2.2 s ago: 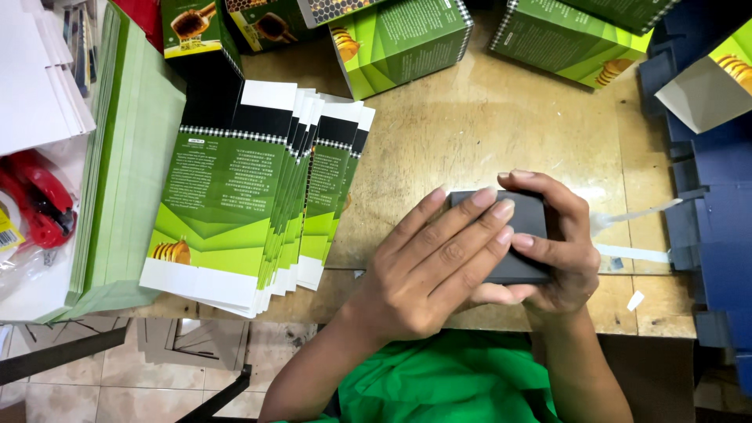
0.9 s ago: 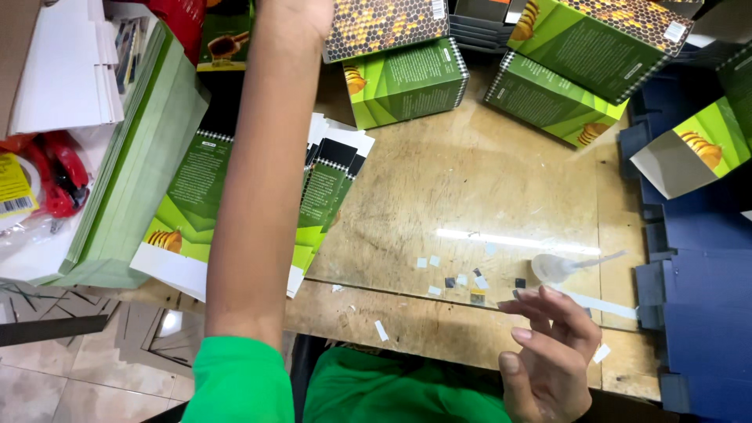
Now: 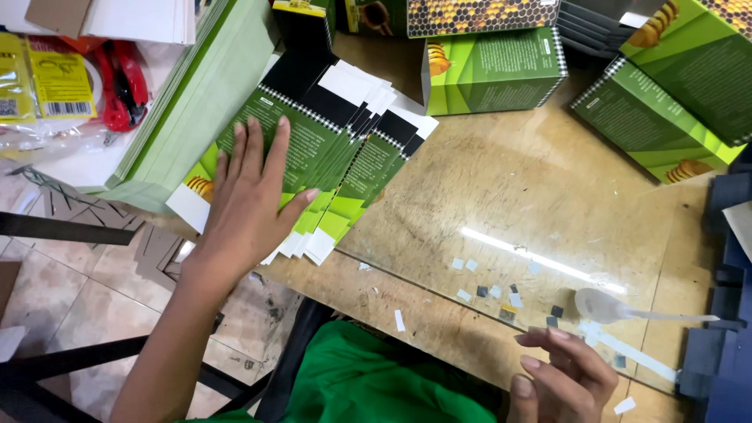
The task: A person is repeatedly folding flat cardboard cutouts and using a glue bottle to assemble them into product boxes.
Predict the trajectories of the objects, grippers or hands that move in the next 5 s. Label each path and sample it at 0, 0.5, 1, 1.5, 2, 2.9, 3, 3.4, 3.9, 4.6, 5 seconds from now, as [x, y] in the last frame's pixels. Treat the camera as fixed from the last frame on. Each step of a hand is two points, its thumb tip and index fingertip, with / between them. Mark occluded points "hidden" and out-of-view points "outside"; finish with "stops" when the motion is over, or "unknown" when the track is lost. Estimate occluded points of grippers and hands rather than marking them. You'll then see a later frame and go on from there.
green honeycomb-print carton: [280, 150] [408, 218] [507, 274] [453, 220] [496, 207] [501, 202] [508, 202] [508, 208] [509, 210] [502, 202] [500, 203]
translucent glue bottle with long nozzle: [603, 307] [603, 307] [603, 307] [603, 307] [603, 311] outside outside [580, 411] [582, 407] [649, 361] [621, 351]
left hand: [313, 185]/[278, 114] [307, 292]/[316, 246] [470, 317]/[473, 223] [433, 222]/[440, 204] [514, 309]/[533, 224] [534, 268]/[559, 266] [542, 267]/[575, 260] [541, 270]/[554, 274] [540, 269]/[551, 272] [532, 263]/[547, 250] [527, 261]/[541, 249]
right hand: [529, 378]/[531, 360] [504, 342]/[532, 271] [501, 342]/[472, 269] [568, 365]/[587, 343] [587, 301]/[667, 283] outside outside [573, 376]/[596, 395] [576, 374]/[596, 392] [622, 341]/[682, 356] [588, 322]/[642, 340]

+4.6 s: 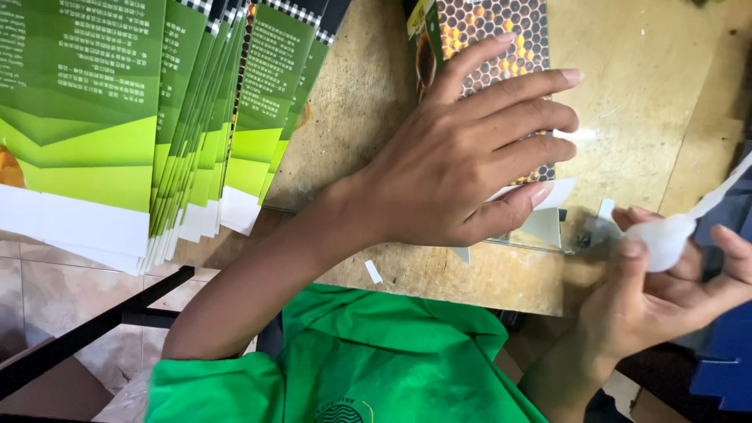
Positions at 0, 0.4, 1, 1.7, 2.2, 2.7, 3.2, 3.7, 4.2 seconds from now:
green honeycomb-print carton: [491, 88] [487, 87] [486, 87] [488, 88] [488, 89] [493, 93] [494, 79] [506, 111] [572, 83]
translucent glue bottle with long nozzle: [660, 242] [631, 239] stops
left hand: [550, 185]/[566, 155] [540, 183]/[555, 155] [538, 180]/[554, 153] [538, 175]/[556, 154] [532, 172]/[552, 152] [549, 180]/[568, 159] [556, 198]/[579, 166] [544, 210]/[568, 175] [642, 158]/[615, 148]
right hand: [642, 236]/[717, 243] [600, 222]/[673, 236] [475, 287]/[474, 270] [469, 248]/[468, 235] [470, 245]/[469, 224] [479, 236]/[461, 226] [529, 254]/[539, 222] [537, 270]/[519, 243] [632, 282]/[736, 281]

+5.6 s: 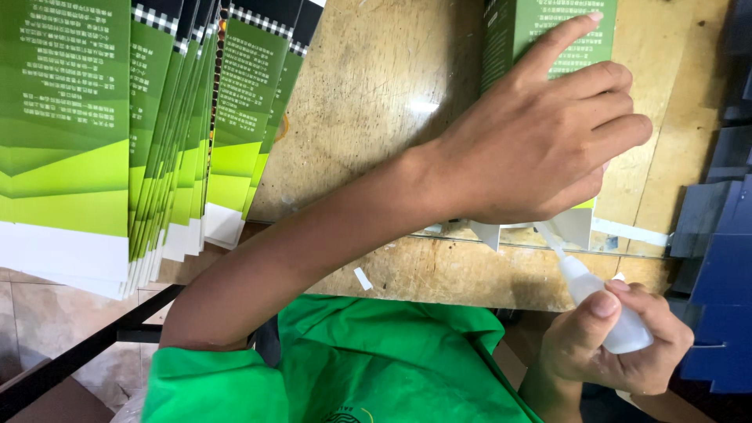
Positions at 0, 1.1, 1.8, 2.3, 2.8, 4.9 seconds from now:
green honeycomb-print carton: [550, 88] [554, 96] [562, 102] [554, 110] [553, 108] [542, 114]
translucent glue bottle with long nozzle: [605, 308] [638, 238] [627, 238] stops
left hand: [606, 149]/[616, 141] [599, 174]/[603, 153] [599, 193]/[601, 171] [598, 193]/[597, 173] [598, 195]/[593, 170] unknown
right hand: [613, 298]/[628, 301] [616, 229]/[673, 219] [502, 277]/[497, 253] [485, 282]/[479, 265] [503, 273]/[495, 252] [523, 250]/[529, 236]

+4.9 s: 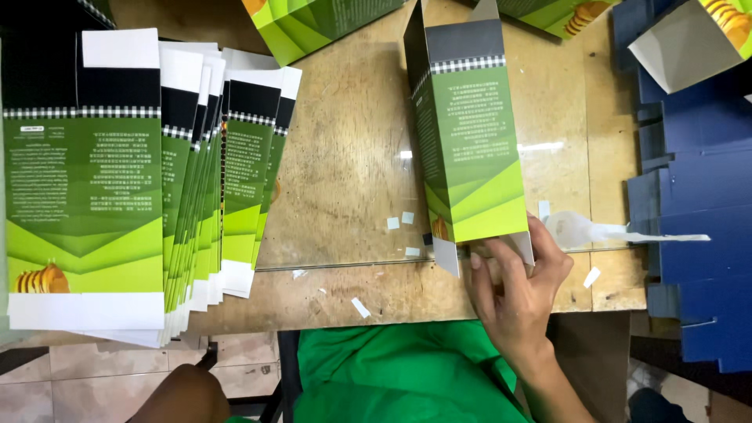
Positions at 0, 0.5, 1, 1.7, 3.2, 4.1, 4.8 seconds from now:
green honeycomb-print carton: [470, 141] [474, 142] [448, 169] [424, 158] [424, 138] [424, 139] [455, 142]
translucent glue bottle with long nozzle: [576, 230] [576, 230] [576, 230] [576, 230] [559, 291] [587, 252] [562, 243]
right hand: [486, 252]/[484, 238] [478, 260]/[485, 239] [482, 298]/[489, 265] [558, 253]/[644, 218] [549, 275]/[570, 281] [576, 260]/[615, 222] [450, 299]/[447, 278]

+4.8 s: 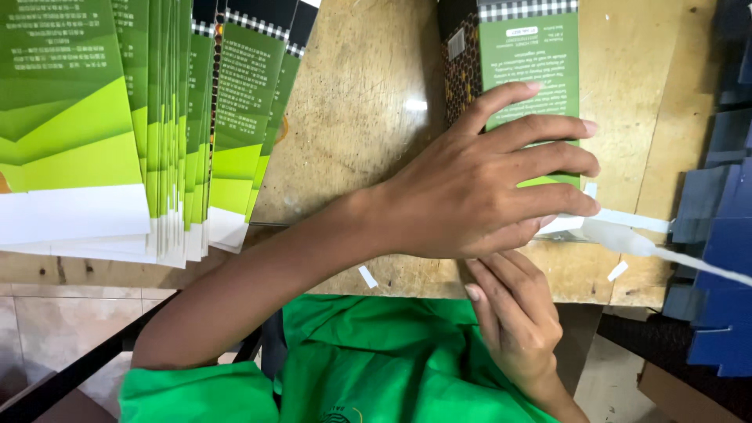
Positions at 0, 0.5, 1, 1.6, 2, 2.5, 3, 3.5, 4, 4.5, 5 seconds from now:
green honeycomb-print carton: [523, 100] [521, 104] [520, 110] [527, 106] [516, 99] [520, 91] [466, 127] [453, 110] [460, 109] [462, 105] [463, 103]
translucent glue bottle with long nozzle: [615, 236] [615, 236] [615, 236] [615, 236] [615, 236] [615, 236] [615, 236] [615, 236] [670, 317] [629, 310] [616, 291]
left hand: [558, 210]/[588, 208] [551, 214]/[583, 210] [557, 216]/[586, 212] [555, 223]/[595, 221] [547, 208]/[586, 206] [536, 204]/[611, 159] [549, 251]/[557, 195] [510, 200]/[544, 164] [562, 231]/[528, 150] [568, 199]/[530, 150] [566, 197]/[530, 148]
right hand: [476, 289]/[474, 264] [456, 272]/[475, 248] [424, 272]/[477, 240] [427, 271]/[475, 227] [417, 248]/[498, 218] [510, 254]/[526, 232] [542, 320]/[470, 250] [608, 281]/[719, 258] [680, 339]/[689, 301] [638, 293]/[655, 299] [621, 271]/[636, 278]

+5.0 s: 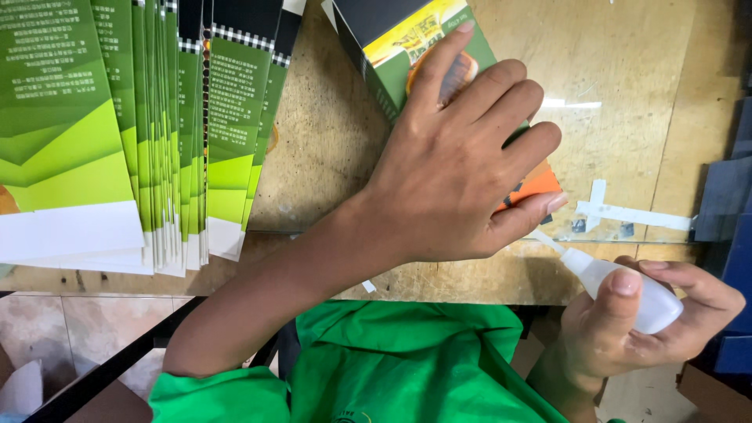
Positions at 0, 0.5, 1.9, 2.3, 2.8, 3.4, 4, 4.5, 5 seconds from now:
green honeycomb-print carton: [452, 100] [453, 97] [476, 97] [484, 98] [454, 113] [457, 102] [667, 188] [532, 280] [499, 256]
translucent glue bottle with long nozzle: [629, 294] [727, 292] [653, 232] stops
left hand: [565, 195]/[524, 145] [563, 197]/[524, 145] [556, 197]/[537, 149] [572, 189]/[550, 147] [539, 209]/[514, 166] [520, 171]/[534, 112] [512, 305]/[520, 184] [462, 370]/[546, 183] [438, 374]/[489, 280]
right hand: [631, 273]/[651, 279] [750, 314]/[709, 282] [461, 272]/[469, 245] [435, 283]/[463, 237] [430, 265]/[457, 214] [501, 338]/[491, 295] [522, 290]/[631, 160] [501, 296]/[582, 185] [448, 268]/[570, 298]

